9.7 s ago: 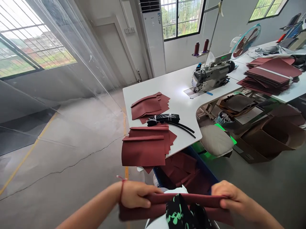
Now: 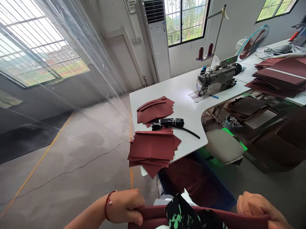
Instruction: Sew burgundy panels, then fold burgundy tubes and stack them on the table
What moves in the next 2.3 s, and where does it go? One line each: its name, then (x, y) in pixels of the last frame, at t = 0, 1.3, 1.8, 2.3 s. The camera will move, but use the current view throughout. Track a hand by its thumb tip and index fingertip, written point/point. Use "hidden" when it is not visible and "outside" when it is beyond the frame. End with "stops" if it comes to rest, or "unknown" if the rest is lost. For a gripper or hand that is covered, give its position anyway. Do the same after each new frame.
burgundy panel with tube hem: (198, 218) (154, 111) stops
burgundy panel with tube hem: (152, 146) (151, 142) (153, 146) (162, 160)
black plastic strip: (185, 130) (179, 127) (190, 152) (209, 166)
left hand: outside/(137, 222) (158, 137)/(159, 131) (162, 139)/(164, 137) (164, 150)/(167, 147)
right hand: outside/(261, 224) (196, 135)/(195, 137) (211, 172)/(207, 166) (229, 190)/(221, 178)

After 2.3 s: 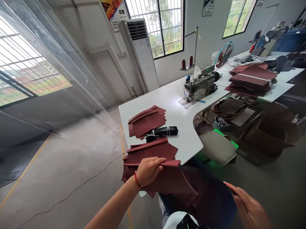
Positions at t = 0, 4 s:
burgundy panel with tube hem: (162, 177) outside
left hand: (162, 165)/(166, 160) outside
right hand: (233, 196)/(223, 184) outside

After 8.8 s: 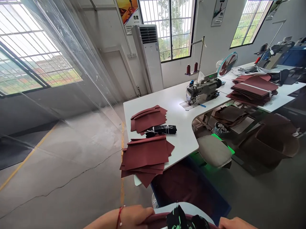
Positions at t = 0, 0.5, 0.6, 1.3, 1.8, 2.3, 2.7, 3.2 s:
burgundy panel with tube hem: (165, 221) (167, 228) (164, 227) (150, 139) (148, 119) stops
burgundy panel with tube hem: (145, 153) (145, 153) (145, 153) (145, 153) (145, 153) (146, 151) (144, 157) (152, 172)
black plastic strip: hidden hidden hidden hidden hidden (174, 132) (187, 139) (179, 141)
black plastic strip: hidden hidden hidden hidden hidden hidden (189, 137) (180, 141)
left hand: outside/(148, 226) outside/(160, 228) outside/(158, 228) (138, 136)/(140, 133) (149, 126)/(148, 122) (154, 141)/(155, 138) (151, 144)/(153, 142) (153, 162)/(156, 162)

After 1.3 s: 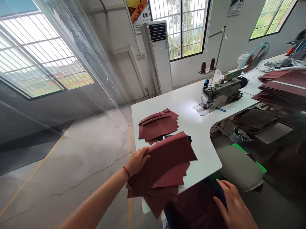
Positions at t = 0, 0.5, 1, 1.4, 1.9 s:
burgundy panel with tube hem: (164, 160) (157, 126) stops
burgundy panel with tube hem: (157, 168) (157, 168) (156, 166) (154, 176) (166, 202)
black plastic strip: hidden hidden (189, 144) (207, 153) (196, 155)
black plastic strip: hidden hidden hidden (209, 151) (197, 155)
left hand: (148, 154)/(150, 149) (159, 134)/(157, 129) (166, 153)/(167, 149) (163, 159)/(165, 156) (167, 189)/(171, 188)
right hand: (215, 197)/(213, 181) (189, 153)/(187, 151) (192, 146)/(194, 145) (224, 172)/(222, 172) (214, 173)/(211, 163)

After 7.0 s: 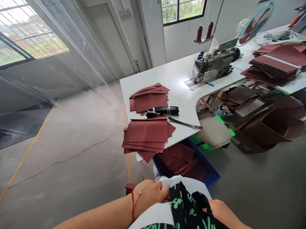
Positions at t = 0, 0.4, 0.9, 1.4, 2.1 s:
burgundy panel with tube hem: (165, 198) (172, 184) (175, 182) (165, 177) (145, 100)
black plastic strip: (185, 124) (185, 124) (185, 124) (185, 124) (179, 120)
left hand: (167, 199)/(165, 192) (157, 187)/(154, 183) (131, 176)/(123, 173) (153, 177)/(158, 174) (146, 103)/(146, 100)

